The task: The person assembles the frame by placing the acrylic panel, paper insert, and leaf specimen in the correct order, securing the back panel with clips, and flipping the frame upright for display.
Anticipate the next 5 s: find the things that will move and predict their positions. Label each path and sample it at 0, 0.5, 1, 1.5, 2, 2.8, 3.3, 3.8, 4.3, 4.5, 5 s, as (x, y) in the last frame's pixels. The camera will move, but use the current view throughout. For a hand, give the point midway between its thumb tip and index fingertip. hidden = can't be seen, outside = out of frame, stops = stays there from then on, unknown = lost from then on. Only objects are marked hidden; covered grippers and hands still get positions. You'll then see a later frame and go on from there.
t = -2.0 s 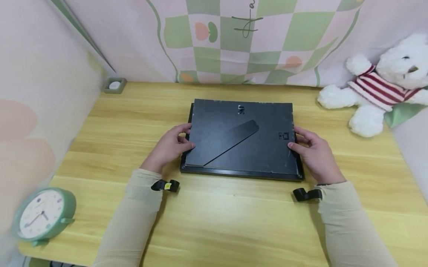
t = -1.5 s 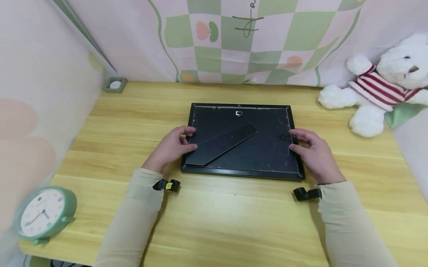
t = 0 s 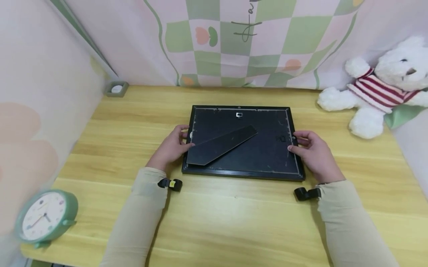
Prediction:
right hand: (300, 138) (299, 138) (298, 138) (298, 141) (294, 144) (302, 141) (301, 142) (302, 143) (306, 140) (308, 140) (314, 151)

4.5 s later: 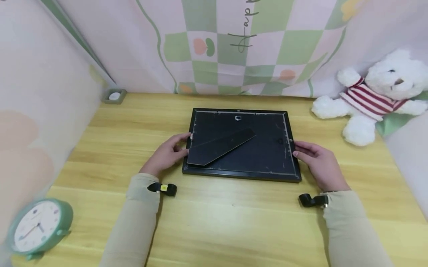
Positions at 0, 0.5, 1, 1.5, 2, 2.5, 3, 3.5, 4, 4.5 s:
black back panel with stand: (240, 142) (240, 143) (243, 144) (242, 145) (242, 145) (241, 148) (241, 150) (245, 159) stops
black picture frame with leaves: (241, 144) (241, 144) (243, 146) (243, 146) (243, 147) (242, 149) (241, 152) (245, 160) stops
left hand: (200, 142) (199, 145) (201, 156) (194, 135) (198, 123) (195, 131) (192, 150) (198, 178) (204, 196) (213, 155)
right hand: (303, 146) (309, 157) (317, 171) (316, 169) (317, 170) (316, 164) (311, 151) (299, 145) (290, 144) (286, 142)

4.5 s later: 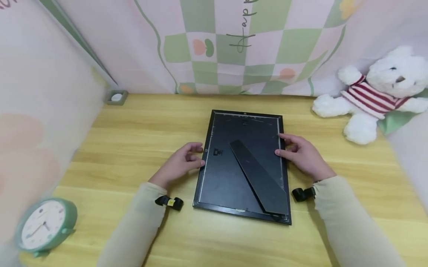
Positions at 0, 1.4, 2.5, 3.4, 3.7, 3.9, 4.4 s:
left hand: (213, 154) (221, 148) (223, 147) (224, 146) (218, 143) (222, 146) (222, 148)

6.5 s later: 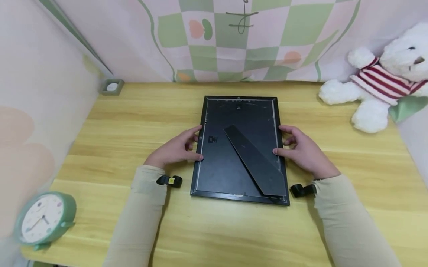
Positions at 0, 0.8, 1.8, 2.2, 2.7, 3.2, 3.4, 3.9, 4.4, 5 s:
right hand: (285, 137) (288, 153) (284, 114) (285, 115) (286, 126) (287, 133) (287, 134) (288, 135) (289, 137) (291, 136)

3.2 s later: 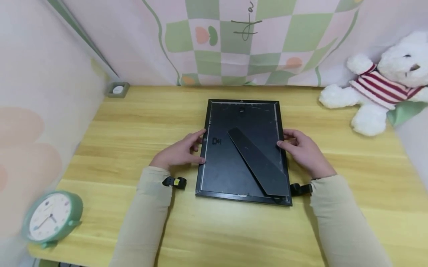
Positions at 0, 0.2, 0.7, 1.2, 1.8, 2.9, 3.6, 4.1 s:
black back panel with stand: (243, 148) (244, 148) (244, 148) (245, 148) (247, 145) (244, 133) (242, 131) (245, 133)
black picture frame with leaves: (243, 149) (244, 150) (244, 149) (245, 150) (247, 146) (243, 134) stops
left hand: (214, 144) (214, 145) (215, 147) (217, 146) (218, 142) (214, 123) (215, 118) (224, 118)
right hand: (289, 135) (289, 137) (290, 137) (291, 139) (293, 138) (291, 139) (273, 163) (247, 176)

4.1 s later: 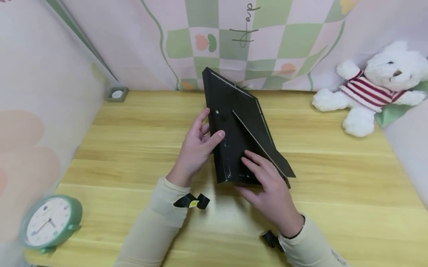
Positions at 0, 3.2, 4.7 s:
black picture frame with leaves: (241, 134) (240, 131) (245, 115)
left hand: (224, 119) (188, 111) (191, 122)

